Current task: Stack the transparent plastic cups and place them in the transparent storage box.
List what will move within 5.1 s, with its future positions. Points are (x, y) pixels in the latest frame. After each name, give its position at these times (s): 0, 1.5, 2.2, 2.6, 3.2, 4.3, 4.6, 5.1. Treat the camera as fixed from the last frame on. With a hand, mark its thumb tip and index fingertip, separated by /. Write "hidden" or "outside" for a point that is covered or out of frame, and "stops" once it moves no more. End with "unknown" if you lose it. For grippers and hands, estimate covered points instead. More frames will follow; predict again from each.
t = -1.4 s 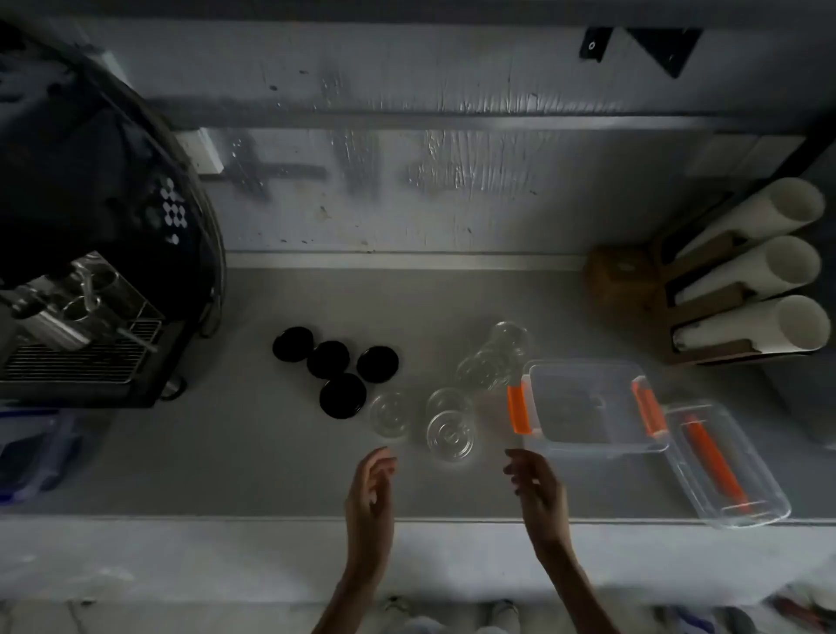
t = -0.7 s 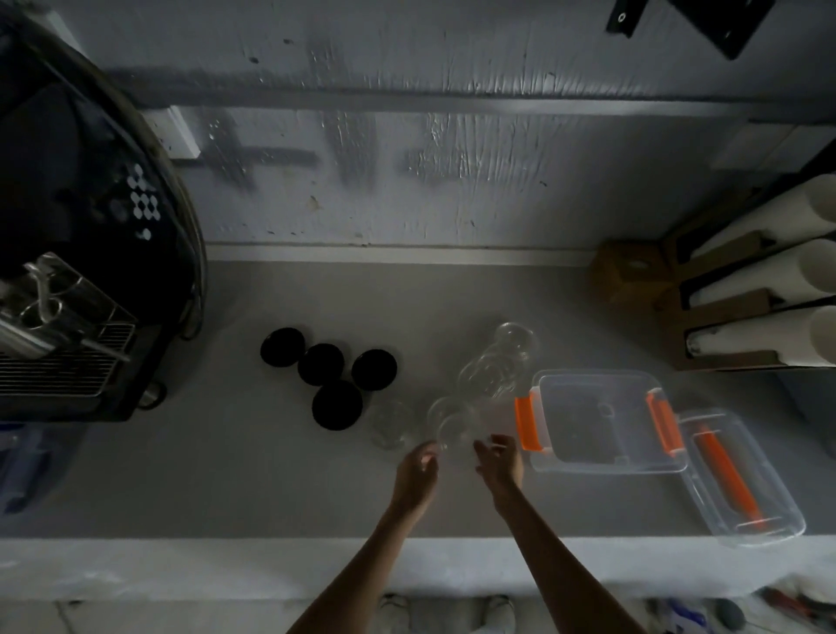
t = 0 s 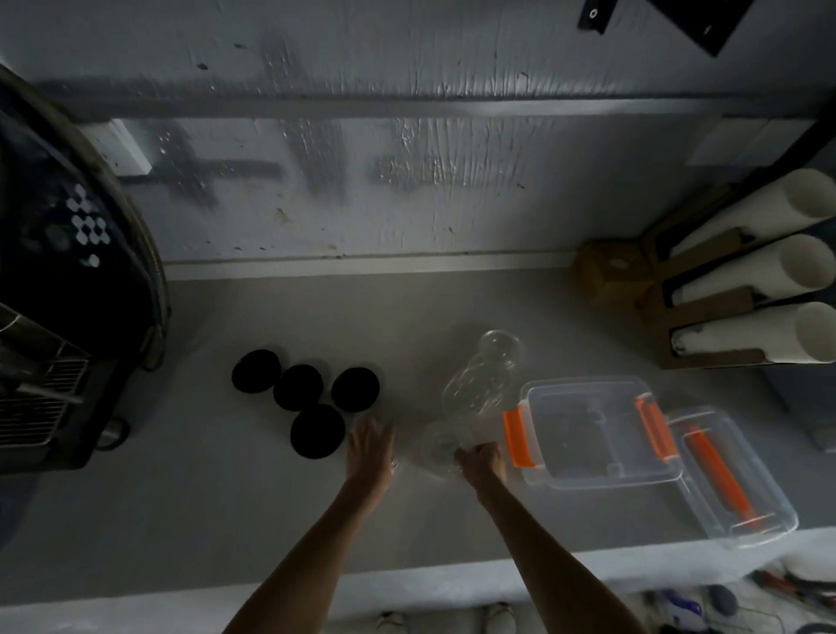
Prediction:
transparent storage box with orange latches: (592, 433) (592, 433) (592, 433) (592, 433) (592, 434) (501, 488) (500, 495) (497, 499)
transparent plastic cup: (445, 452) (426, 478) (466, 529) (484, 517) (714, 431) (453, 499) stops
transparent plastic cup: (379, 437) (422, 478) (463, 533) (481, 522) (723, 434) (454, 502) (456, 503) hidden
left hand: (397, 507)/(385, 456) (437, 484)/(423, 461) (468, 539)/(454, 508) (493, 541)/(468, 497) (550, 451)/(518, 400) (449, 518)/(413, 472) (452, 516)/(415, 473) (446, 511)/(401, 466)
right hand: (449, 452)/(467, 457) (444, 493)/(438, 470) (484, 542)/(479, 508) (493, 540)/(497, 503) (732, 449)/(690, 428) (466, 498)/(463, 471) (463, 510)/(476, 467) (511, 489)/(507, 466)

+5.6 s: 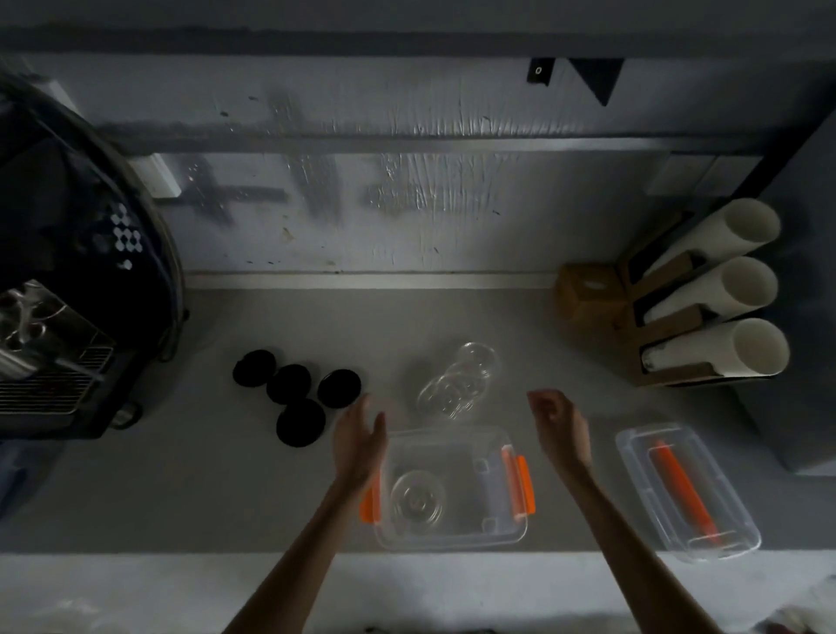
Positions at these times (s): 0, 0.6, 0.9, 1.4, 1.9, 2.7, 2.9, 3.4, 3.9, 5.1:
transparent plastic cup: (448, 393) (454, 384) (458, 391) (442, 388) (410, 395) (559, 375) (573, 385) (618, 446) (605, 491) (634, 526)
transparent plastic cup: (475, 361) (475, 361) (475, 361) (469, 343) (455, 350) (560, 378) (581, 389) (619, 448) (604, 492) (626, 522)
left hand: (382, 413)/(367, 397) (456, 402)/(440, 366) (469, 393)/(444, 367) (450, 386)/(430, 377) (408, 393)/(393, 394) (559, 384)/(549, 366) (564, 394)/(563, 371) (602, 453)/(613, 433) (597, 504)/(598, 471) (625, 551)/(616, 524)
right hand: (532, 399)/(530, 400) (458, 395)/(477, 385) (459, 395)/(474, 394) (472, 352)/(491, 340) (469, 344)/(479, 336) (566, 384)/(581, 371) (587, 395)/(588, 377) (629, 456)/(631, 443) (614, 507)/(619, 478) (648, 546)/(642, 509)

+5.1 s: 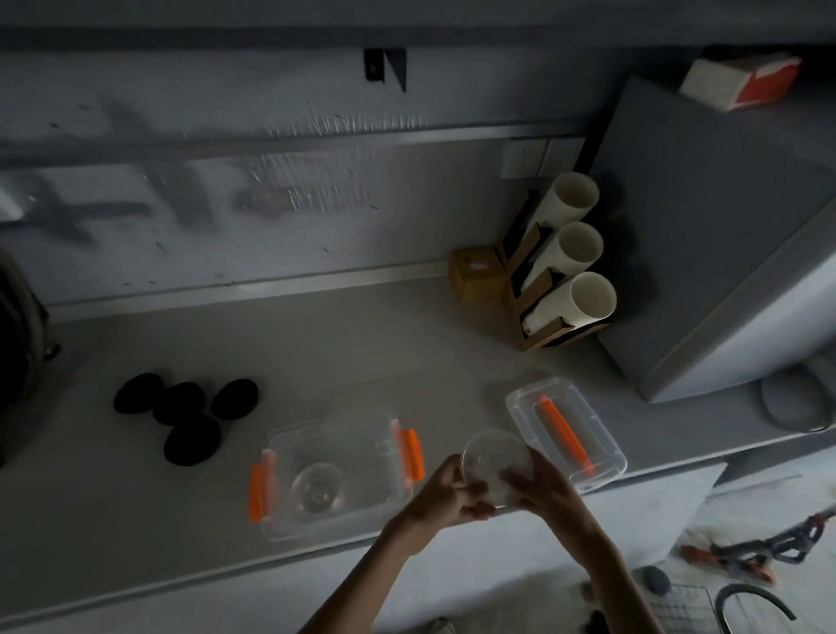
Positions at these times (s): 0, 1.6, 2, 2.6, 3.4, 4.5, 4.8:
transparent plastic cup: (496, 467) hidden hidden (339, 453) (345, 453) (319, 487) (320, 484)

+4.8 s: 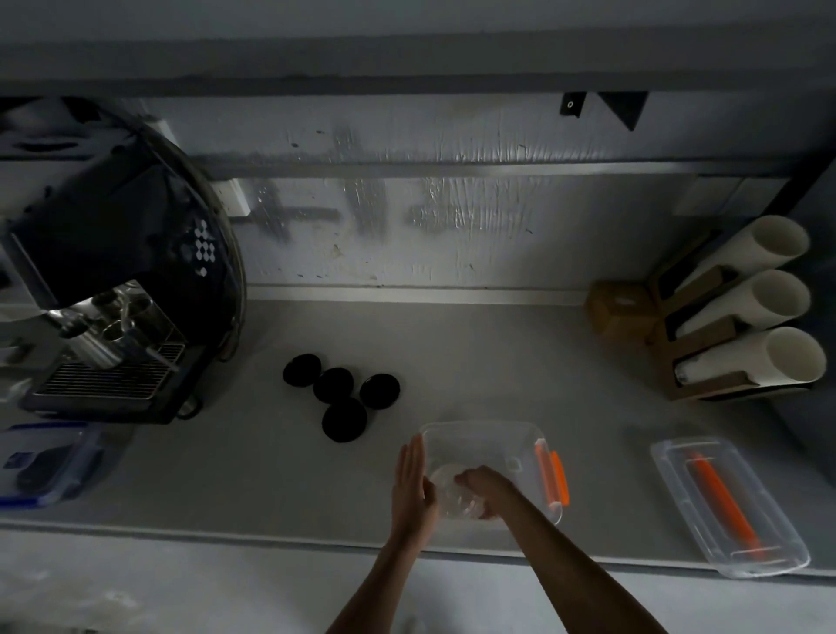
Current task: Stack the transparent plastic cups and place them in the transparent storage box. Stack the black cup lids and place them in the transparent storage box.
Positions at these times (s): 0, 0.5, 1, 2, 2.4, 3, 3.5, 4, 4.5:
black cup lid: (345, 420) (345, 420) (345, 420) (354, 422) (345, 432) (337, 441) (330, 472) (337, 509) (347, 514)
black cup lid: (380, 391) (380, 391) (380, 391) (381, 391) (370, 416) (342, 436) (341, 474) (347, 509) (357, 514)
left hand: (422, 487)/(418, 439) (421, 486)/(418, 438) (437, 471)/(420, 437) (352, 426)/(333, 426) (346, 436)/(337, 432) (337, 443)/(332, 442) (321, 477)/(324, 466) (337, 515)/(343, 495) (346, 525)/(348, 499)
right hand: (454, 478)/(466, 489) (460, 463)/(474, 485) (469, 468)/(475, 482) (392, 393)/(411, 388) (384, 421)/(380, 415) (356, 424)/(356, 415) (352, 484)/(349, 465) (346, 503)/(343, 510) (347, 519)/(357, 499)

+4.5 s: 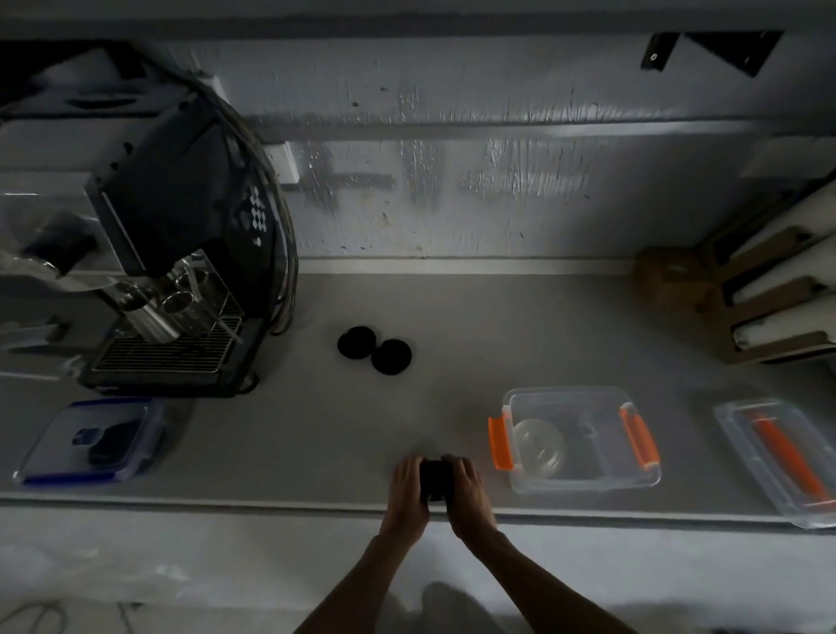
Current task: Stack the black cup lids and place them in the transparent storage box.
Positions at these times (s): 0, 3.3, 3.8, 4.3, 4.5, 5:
black cup lid: (434, 480) hidden (580, 439) (581, 449) (585, 449) (590, 449)
black cup lid: (440, 480) hidden (580, 439) (581, 449) (585, 449) (590, 446)
right hand: (433, 484)/(439, 466) (630, 463)/(643, 446) (597, 443)/(591, 435) (598, 442)/(586, 435) (601, 422)/(584, 421) (485, 350)/(479, 355)

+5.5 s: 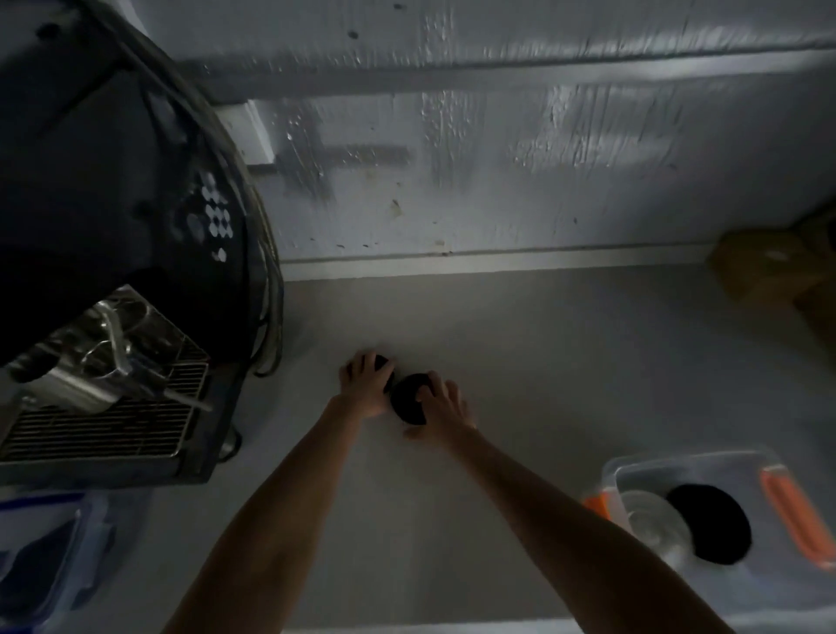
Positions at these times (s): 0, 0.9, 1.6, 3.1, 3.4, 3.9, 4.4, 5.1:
black cup lid: (414, 399) (525, 531) outside (721, 523) (735, 531) (710, 532) (711, 529) (738, 514)
black cup lid: (372, 373) (498, 526) outside (720, 523) (734, 531) (710, 531) (710, 529) (736, 513)
left hand: (388, 396)/(391, 361) (520, 520)/(488, 479) outside (652, 575)/(621, 498) (651, 574)/(622, 497) (647, 573)/(619, 495) (652, 575)/(620, 497) (656, 571)/(621, 496)
right hand: (409, 435)/(420, 394) (511, 566)/(539, 479) outside (726, 501)/(709, 501) (742, 493)/(715, 492) (724, 553)/(691, 475) (732, 547)/(728, 490) (695, 533)/(686, 497)

